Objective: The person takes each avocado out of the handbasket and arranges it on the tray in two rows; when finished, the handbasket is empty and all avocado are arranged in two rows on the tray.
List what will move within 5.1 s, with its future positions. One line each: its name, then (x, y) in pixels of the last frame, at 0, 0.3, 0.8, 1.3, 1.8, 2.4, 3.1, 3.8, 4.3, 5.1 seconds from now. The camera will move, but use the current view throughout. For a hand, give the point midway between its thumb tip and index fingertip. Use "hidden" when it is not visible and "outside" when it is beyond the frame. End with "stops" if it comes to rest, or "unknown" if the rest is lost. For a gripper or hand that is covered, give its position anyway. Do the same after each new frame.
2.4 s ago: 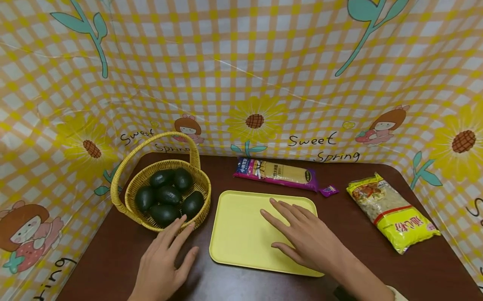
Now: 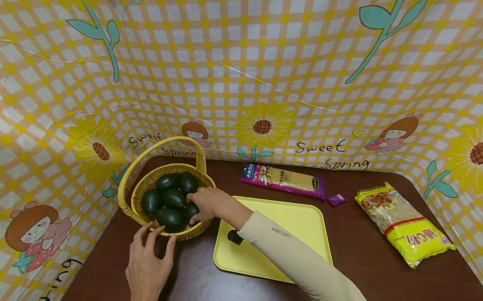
dark green avocado: (194, 212) (193, 211) (194, 208) (200, 201) (214, 200) (229, 203) (235, 209) (236, 210) (237, 211) (237, 207)
right hand: (203, 211) (203, 212) (204, 208) (209, 200) (220, 199) (237, 203) (244, 208) (244, 209) (244, 208) (235, 204)

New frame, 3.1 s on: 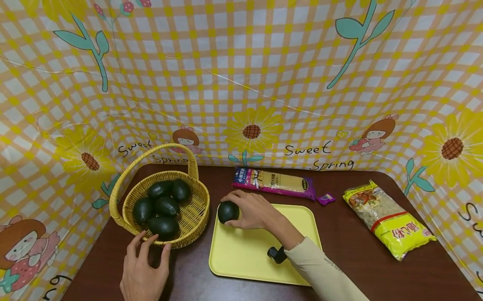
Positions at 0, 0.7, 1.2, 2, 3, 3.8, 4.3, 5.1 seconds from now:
right hand: (237, 211) (237, 212) (237, 211) (228, 207) (204, 212) (191, 218) (186, 222) (181, 224)

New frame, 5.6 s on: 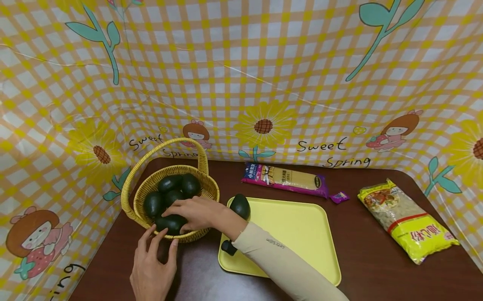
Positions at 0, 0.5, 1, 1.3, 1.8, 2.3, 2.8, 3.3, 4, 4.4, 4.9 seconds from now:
dark green avocado: (171, 223) (171, 225) (170, 227) (170, 227) (171, 225) (177, 219) (179, 215) (185, 213) (198, 205) (206, 201) (215, 199)
right hand: (187, 222) (185, 226) (183, 227) (182, 227) (183, 226) (187, 221) (191, 216) (196, 214) (207, 206) (215, 203) (224, 201)

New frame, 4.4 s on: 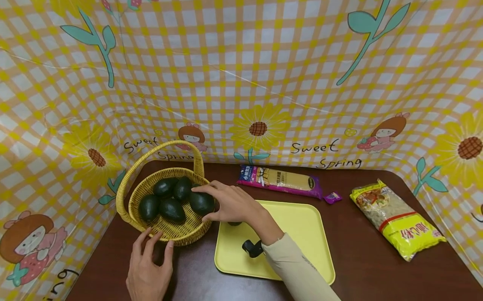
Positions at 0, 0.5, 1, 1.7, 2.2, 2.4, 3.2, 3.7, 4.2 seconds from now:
dark green avocado: (202, 202) (211, 201) (222, 201) (235, 202) (246, 202) (249, 204) (256, 208) stops
right hand: (211, 204) (220, 202) (231, 203) (244, 203) (255, 203) (258, 204) (264, 208) stops

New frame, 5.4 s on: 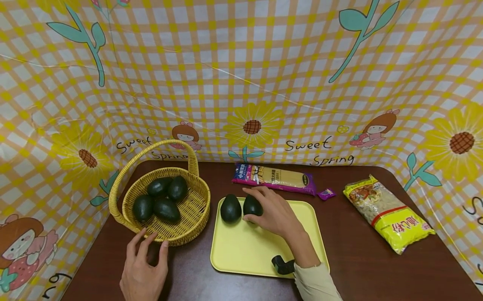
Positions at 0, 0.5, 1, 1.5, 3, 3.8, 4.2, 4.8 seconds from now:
right hand: (256, 203) (239, 200) (219, 204) (206, 205) (180, 209) (175, 211) (178, 213) (178, 216)

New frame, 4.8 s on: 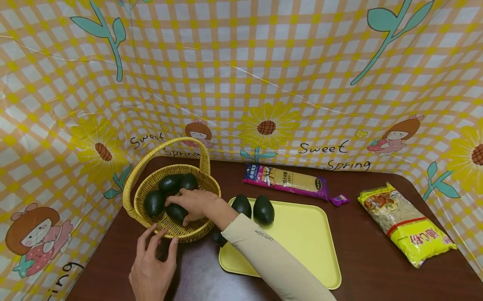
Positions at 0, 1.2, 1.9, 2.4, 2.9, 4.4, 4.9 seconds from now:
dark green avocado: (177, 213) (185, 212) (192, 206) (201, 202) (211, 201) (264, 194) (275, 198)
right hand: (189, 214) (195, 212) (202, 205) (211, 202) (221, 201) (274, 195) (285, 198)

